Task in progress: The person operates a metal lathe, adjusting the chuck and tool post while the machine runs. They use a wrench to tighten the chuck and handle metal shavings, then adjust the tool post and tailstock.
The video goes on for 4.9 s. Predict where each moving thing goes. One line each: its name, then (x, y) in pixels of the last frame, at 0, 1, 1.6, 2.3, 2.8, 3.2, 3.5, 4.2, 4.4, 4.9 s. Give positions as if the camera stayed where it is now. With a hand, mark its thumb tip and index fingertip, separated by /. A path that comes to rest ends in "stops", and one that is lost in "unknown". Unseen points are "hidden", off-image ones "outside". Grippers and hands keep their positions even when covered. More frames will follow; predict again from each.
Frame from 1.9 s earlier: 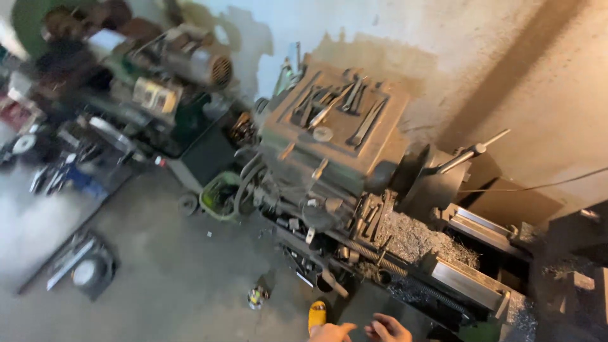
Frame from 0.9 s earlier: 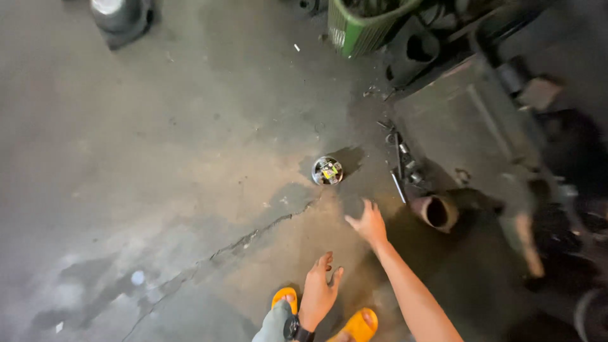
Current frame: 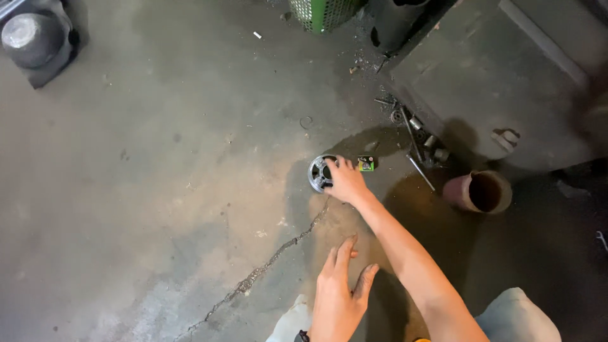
round silver metal hub: (324, 174) outside hidden hidden hidden hidden hidden outside hidden hidden
right hand: (327, 188)/(330, 155) outside unknown

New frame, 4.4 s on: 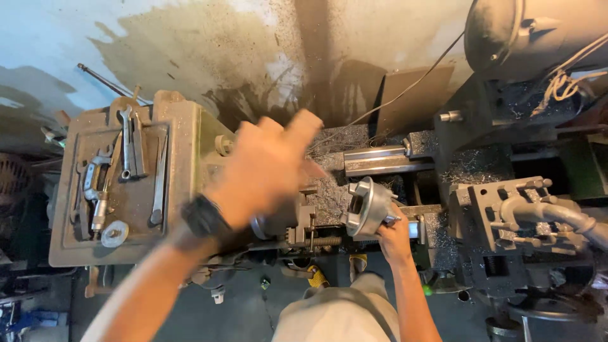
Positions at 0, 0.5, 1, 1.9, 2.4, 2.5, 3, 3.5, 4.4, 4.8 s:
round silver metal hub: (369, 208) (363, 209) (376, 207) (344, 171) (322, 170) (329, 170) (355, 200) (356, 253) (348, 253) (348, 252)
T-handle chuck key: (247, 186) (236, 185) (226, 185) (234, 190) (220, 195) (222, 194) (209, 228) stops
left hand: (303, 175)/(301, 126) (275, 151)/(253, 123) (247, 155)/(214, 117) (288, 138)/(269, 102) (193, 218)/(160, 175) (197, 220)/(165, 177) (305, 293)/(301, 270) (320, 280)/(335, 209) (308, 223)/(357, 219) (319, 232)/(351, 223)
right hand: (371, 220)/(375, 202) (367, 228)/(371, 204) (379, 224)/(384, 202) (345, 185)/(349, 165) (322, 184)/(325, 164) (328, 185)/(333, 166) (351, 219)/(366, 186) (352, 276)/(371, 230) (375, 305)/(395, 243) (366, 293)/(382, 253)

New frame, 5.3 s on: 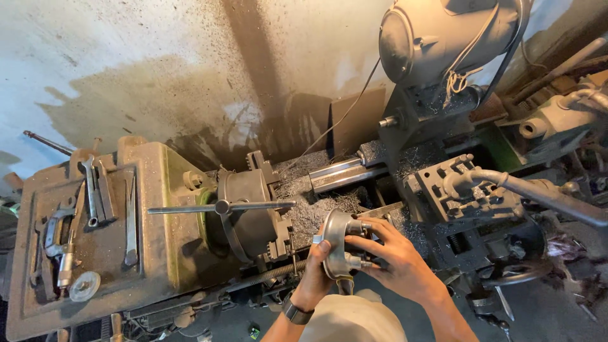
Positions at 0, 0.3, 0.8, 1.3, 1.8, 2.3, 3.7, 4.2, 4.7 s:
round silver metal hub: (340, 245) (351, 235) (354, 212) (347, 199) (317, 200) (317, 196) (319, 197) (307, 198) (304, 199)
T-handle chuck key: (221, 207) (221, 207) (221, 207) (224, 205) (235, 205) (242, 193) (243, 179) (240, 198) (243, 181)
left hand: (323, 240)/(338, 219) (320, 247)/(329, 219) (208, 268)/(199, 248) (216, 256)/(187, 223) (244, 239)/(196, 193) (235, 221)/(198, 179) (317, 214)/(296, 164) (219, 217)/(190, 183) (280, 261)/(288, 236)
right hand: (361, 272)/(347, 238) (366, 253)/(365, 226) (377, 210)/(360, 199) (365, 200)/(358, 189) (325, 199)/(324, 186) (323, 199)/(324, 185) (317, 200)/(317, 188) (314, 198)/(312, 186) (312, 199)/(310, 188)

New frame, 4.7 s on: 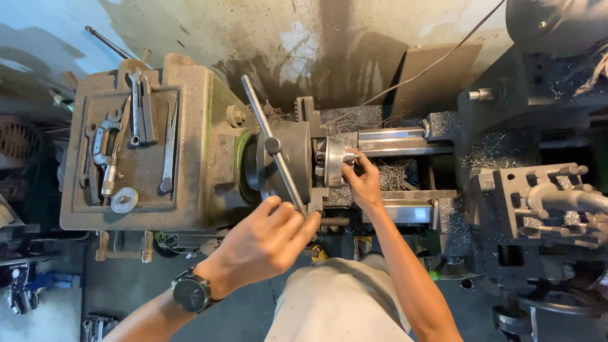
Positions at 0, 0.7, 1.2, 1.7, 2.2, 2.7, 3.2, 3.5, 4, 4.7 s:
round silver metal hub: (333, 162) (336, 164) (336, 166) (339, 175) (336, 169) (336, 166) (322, 161) stops
T-handle chuck key: (273, 145) (277, 155) (223, 156) (258, 157) (268, 156) (271, 140) (294, 126) (295, 120) (282, 130) (446, 215)
left hand: (296, 238)/(311, 213) (338, 97)/(324, 86) (351, 128)/(341, 116) (339, 172)/(347, 156) (213, 230)/(220, 206) (189, 149)/(204, 143) (248, 148)/(253, 141) (246, 126)/(249, 117) (250, 105)/(246, 103) (322, 99)/(303, 89)
right hand: (343, 165)/(343, 151) (344, 167)/(346, 152) (343, 167)/(344, 153) (339, 166)/(341, 162) (345, 166)/(345, 161) (345, 164)/(343, 162) (360, 109)/(371, 58) (320, 128)/(351, 120) (293, 160)/(314, 129) (418, 203)/(422, 199)

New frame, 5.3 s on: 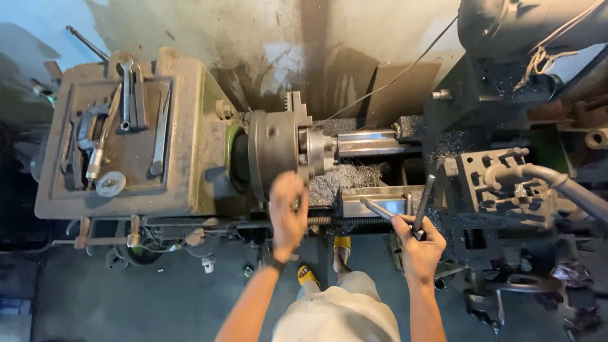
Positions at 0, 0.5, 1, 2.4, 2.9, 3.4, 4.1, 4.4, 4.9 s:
T-handle chuck key: (417, 228) (417, 227) (409, 230) (403, 242) (405, 247) (401, 247) (400, 249) (399, 250) (405, 253)
round dark lathe chuck: (275, 152) (280, 157) (278, 160) (273, 147) (279, 156) (277, 132) (283, 148) (285, 157) (279, 153)
left hand: (304, 188)/(301, 181) (289, 241)/(287, 234) (304, 100)/(280, 78) (274, 184)/(276, 182) (304, 89)/(289, 90) (304, 152)/(298, 147) (291, 202)/(294, 200) (311, 95)/(290, 79) (297, 78)/(292, 80)
right hand: (396, 219)/(398, 218) (399, 216)/(400, 217) (393, 220)/(392, 226) (388, 232)/(387, 239) (388, 238)/(388, 242) (387, 239)/(386, 245) (386, 240)/(384, 244) (385, 241)/(383, 244) (390, 244)/(388, 248)

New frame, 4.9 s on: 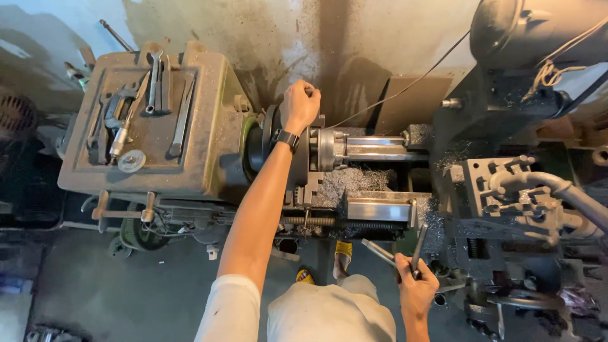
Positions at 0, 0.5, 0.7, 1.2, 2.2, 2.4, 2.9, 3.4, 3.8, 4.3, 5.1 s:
T-handle chuck key: (414, 266) (419, 204) (407, 185) (403, 177) (419, 184) (415, 181) (420, 179) (414, 187) (423, 207) (397, 167) (395, 168)
round dark lathe chuck: (293, 160) (286, 172) (291, 169) (298, 160) (296, 161) (298, 164) (301, 171) (293, 181) (285, 165) (280, 156) (286, 150)
left hand: (316, 89)/(311, 91) (320, 141)/(308, 130) (324, 140)/(312, 128) (328, 137)/(317, 127) (317, 197)/(309, 192) (308, 201)/(298, 188) (284, 166)/(285, 156) (307, 132)/(291, 116) (309, 102)/(302, 101) (308, 198)/(301, 185) (321, 196)/(310, 181)
right hand: (399, 256)/(397, 260) (400, 195)/(405, 205) (387, 176)/(393, 185) (385, 170)/(389, 178) (402, 174)/(405, 185) (396, 173)/(401, 185) (399, 171)/(403, 183) (396, 178)/(400, 191) (405, 195)/(408, 207) (379, 158)/(382, 168) (379, 159)/(384, 170)

